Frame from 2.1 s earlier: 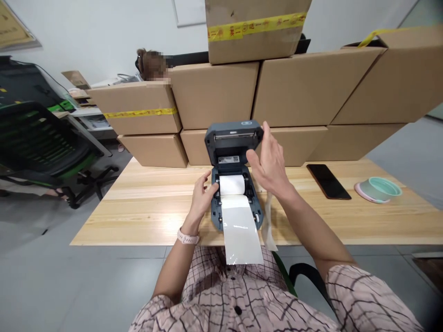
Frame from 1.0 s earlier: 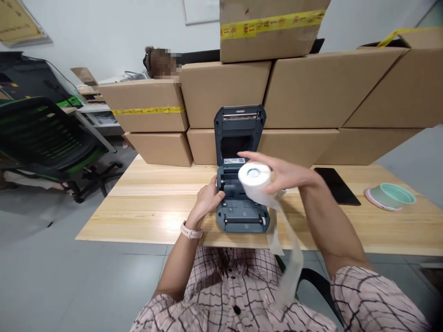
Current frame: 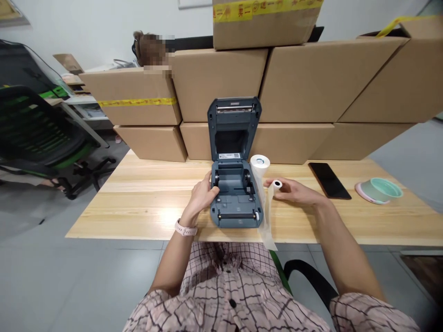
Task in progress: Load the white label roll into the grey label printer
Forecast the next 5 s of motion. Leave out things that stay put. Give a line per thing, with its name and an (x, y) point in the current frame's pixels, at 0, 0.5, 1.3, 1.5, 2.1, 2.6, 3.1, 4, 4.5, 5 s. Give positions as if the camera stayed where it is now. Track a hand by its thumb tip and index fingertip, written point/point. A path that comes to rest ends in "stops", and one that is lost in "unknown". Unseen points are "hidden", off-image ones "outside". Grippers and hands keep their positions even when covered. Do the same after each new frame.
grey label printer with hinged lid: (235, 165) (235, 165) (235, 165) (235, 165) (235, 165) (235, 191) (236, 191) (238, 186) (236, 171) (235, 166)
small white paper roll: (276, 187) (231, 186) stops
left hand: (215, 189)/(215, 171) (216, 188)/(215, 172) (222, 185)/(214, 172) (221, 185)/(212, 173) (239, 226)/(204, 197) (225, 224)/(195, 199) (224, 205)/(204, 186) (207, 208)/(202, 188) (227, 186)/(219, 167) (222, 187)/(216, 170)
right hand: (278, 196)/(269, 185) (229, 191)/(225, 184) (240, 239)/(228, 218) (240, 240)/(228, 219) (281, 101)/(267, 91) (260, 223)/(242, 194) (253, 221)/(239, 202) (266, 216)/(271, 182) (251, 122)/(277, 87) (238, 166)/(227, 163)

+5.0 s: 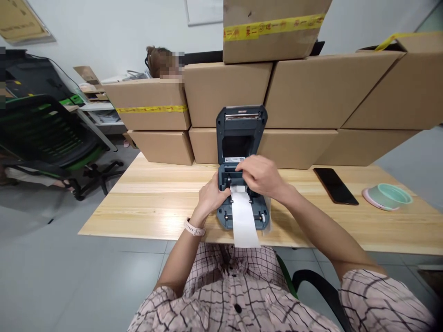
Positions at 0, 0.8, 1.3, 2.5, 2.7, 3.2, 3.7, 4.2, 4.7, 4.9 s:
grey label printer with hinged lid: (242, 169) (242, 169) (242, 169) (242, 169) (242, 169) (242, 169) (242, 169) (241, 169) (242, 189) (242, 189)
large white label roll: (265, 169) (265, 169) (265, 169) (236, 184) stops
small white paper roll: (238, 189) (273, 189) (284, 191) stops
left hand: (229, 188)/(222, 173) (222, 189)/(223, 175) (221, 189)/(223, 176) (221, 190)/(222, 175) (221, 189)/(220, 175) (225, 186)/(220, 169) (227, 188)/(219, 172) (236, 212)/(212, 191) (233, 218)/(209, 190) (226, 218)/(209, 192)
right hand: (244, 168)/(234, 165) (272, 194)/(259, 184) (285, 188)/(274, 169) (234, 194)/(227, 179) (241, 208)/(232, 195) (242, 238)/(232, 211) (240, 245)/(230, 211) (282, 102)/(260, 102) (272, 199)/(254, 174) (265, 208)/(255, 187)

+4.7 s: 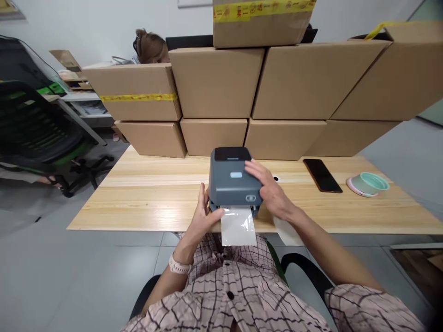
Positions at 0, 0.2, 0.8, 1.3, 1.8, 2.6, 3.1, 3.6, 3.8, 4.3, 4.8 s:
grey label printer with hinged lid: (234, 179) (234, 179) (233, 183) (234, 181) (234, 181) (234, 181) (234, 162) stops
large white label roll: (231, 175) (231, 175) (231, 175) (231, 175) (231, 175) (231, 175) (231, 175) (230, 175) (230, 175) (267, 150) (256, 160)
left hand: (225, 207)/(202, 182) (218, 207)/(201, 183) (222, 194)/(206, 176) (230, 228)/(222, 232) (218, 220)/(216, 233) (206, 199)/(208, 178) (218, 175)/(213, 161) (215, 181)/(213, 168) stops
right hand: (261, 187)/(245, 164) (255, 197)/(246, 177) (251, 210)/(245, 187) (249, 204)/(245, 189) (235, 210)/(232, 191) (267, 202)/(259, 177) (244, 122)/(259, 95) (231, 173)/(219, 143) (231, 183)/(213, 157) (263, 160)/(258, 123) (264, 166)/(264, 143)

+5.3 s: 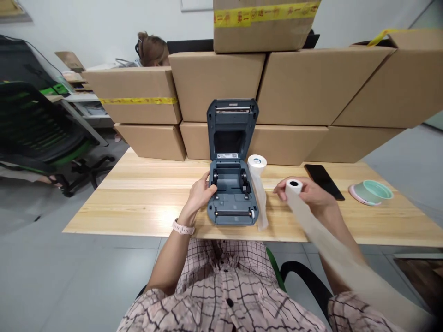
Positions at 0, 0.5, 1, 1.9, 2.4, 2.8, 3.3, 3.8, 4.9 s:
small white paper roll: (293, 188) (227, 187) stops
right hand: (285, 196)/(269, 188) (224, 194)/(218, 183) (232, 231)/(222, 215) (218, 233)/(218, 214) (213, 233)/(214, 212) (209, 228)/(211, 210) (227, 266)/(217, 215) (242, 249)/(219, 219) (274, 106)/(271, 89)

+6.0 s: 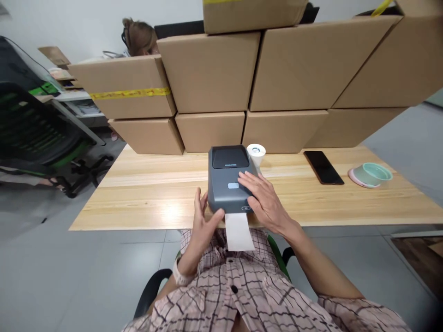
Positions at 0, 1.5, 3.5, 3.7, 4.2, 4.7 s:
grey label printer with hinged lid: (231, 179) (229, 155) stops
large white label roll: (256, 154) hidden (266, 139) (233, 163) (226, 171) (227, 170)
left hand: (221, 203)/(200, 183) (218, 175)/(211, 157) (209, 177)/(207, 157) stops
right hand: (247, 196)/(234, 181) (233, 132)/(231, 116) (262, 146)/(249, 134) (239, 174)/(230, 157) (225, 182)/(220, 166) (234, 232)/(222, 202)

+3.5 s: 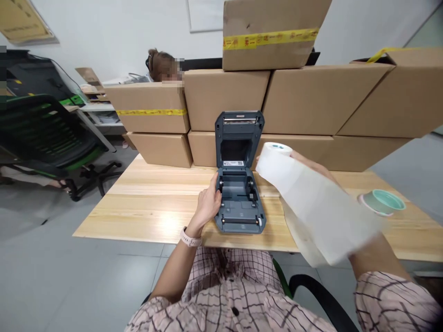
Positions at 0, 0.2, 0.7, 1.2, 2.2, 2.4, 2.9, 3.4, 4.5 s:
grey label printer with hinged lid: (239, 172) (239, 172) (239, 172) (239, 172) (241, 181) (239, 196) (239, 197) (240, 197) (242, 191)
large white label roll: (275, 161) (242, 181) (234, 188) (236, 187) (236, 187) hidden hidden hidden hidden
left hand: (217, 192)/(217, 172) (217, 192)/(217, 173) (217, 191)/(218, 174) (219, 191)/(219, 174) (215, 232)/(219, 220) (214, 205)/(201, 184) (227, 206)/(212, 186) (240, 252)/(233, 262) (209, 199)/(213, 180)
right hand: (271, 167)/(258, 155) (248, 192)/(239, 175) (233, 198)/(228, 182) (241, 252)/(229, 218) (286, 145)/(252, 139) (266, 212)/(249, 194) (260, 220)/(250, 201) (246, 222)/(240, 204) (273, 208)/(270, 178)

